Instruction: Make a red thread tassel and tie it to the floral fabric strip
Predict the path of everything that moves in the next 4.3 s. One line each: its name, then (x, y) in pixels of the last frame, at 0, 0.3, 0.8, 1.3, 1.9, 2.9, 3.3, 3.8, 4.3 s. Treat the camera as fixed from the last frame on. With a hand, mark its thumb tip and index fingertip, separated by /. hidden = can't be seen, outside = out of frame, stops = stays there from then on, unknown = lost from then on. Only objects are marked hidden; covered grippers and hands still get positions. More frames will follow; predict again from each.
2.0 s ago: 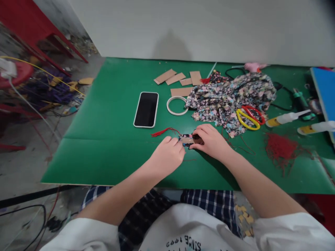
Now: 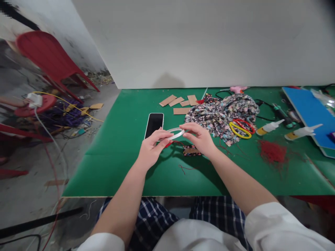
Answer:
white tape roll: (173, 134) (173, 132) (173, 137) (166, 134) (164, 136) (175, 129) stops
small strip of white tape: hidden hidden hidden hidden hidden (189, 135) (187, 138) (187, 141) (188, 146)
left hand: (168, 139)/(172, 135) (173, 142)/(175, 138) (176, 143)/(179, 136) (173, 141)/(173, 131) (174, 141)/(176, 133) (187, 135)/(187, 132) (186, 140)/(184, 142) (185, 142)/(184, 143) (191, 163)/(188, 156)
right hand: (183, 134)/(179, 128) (182, 136)/(179, 126) (187, 134)/(179, 134) (179, 140)/(181, 131) (179, 139)/(176, 138) (198, 131)/(193, 135) (191, 137)/(187, 138) (191, 140)/(190, 143) (192, 144)/(193, 149)

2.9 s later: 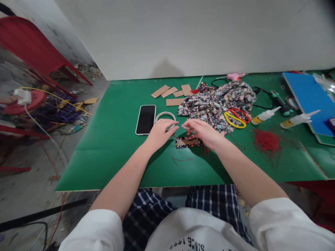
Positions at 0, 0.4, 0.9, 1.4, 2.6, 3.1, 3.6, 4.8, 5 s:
small strip of white tape: (180, 126) (177, 130) (177, 132) (179, 137) (179, 141) stops
left hand: (177, 127)/(179, 123) (177, 132)/(175, 134) (176, 134)/(175, 135) (182, 155)/(179, 149) (182, 153)/(181, 151) (179, 149)/(179, 142) (178, 149)/(178, 144) stops
right hand: (188, 122)/(184, 127) (181, 128)/(178, 130) (181, 131)/(181, 135) (183, 136)/(185, 141) (184, 140)/(186, 144) (184, 140)/(187, 144) (183, 141)/(187, 144) (182, 141)/(186, 144) (181, 141)/(189, 144)

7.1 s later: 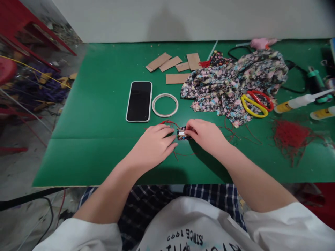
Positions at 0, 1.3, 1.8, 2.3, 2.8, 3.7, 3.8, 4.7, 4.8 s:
left hand: (178, 144)/(178, 138) (181, 151)/(180, 138) (181, 151)/(180, 138) (181, 151)/(181, 138) (181, 151)/(181, 139) (183, 152)/(180, 140) stops

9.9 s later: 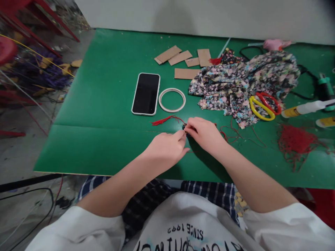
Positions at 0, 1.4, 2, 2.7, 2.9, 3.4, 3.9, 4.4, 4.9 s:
right hand: (187, 129)/(189, 132) (188, 129)/(189, 130) (188, 130)/(188, 130) (188, 129)/(189, 130) (189, 129)/(189, 130) (188, 130)/(189, 133) (189, 129)/(189, 132) (194, 125)/(194, 126) (188, 130)/(188, 130)

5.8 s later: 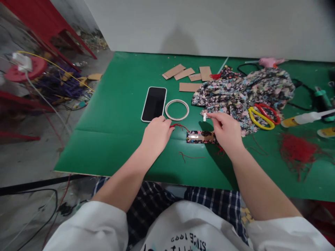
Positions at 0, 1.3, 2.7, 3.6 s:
red thread tassel: (173, 126) (190, 133) (186, 134) (186, 134)
left hand: (173, 128)/(169, 127) (192, 135)/(191, 135) (186, 136)/(185, 136) (185, 135)/(184, 136)
right hand: (213, 118)/(206, 116) (193, 134)/(191, 135) (198, 125)/(197, 129) (207, 130)/(202, 117)

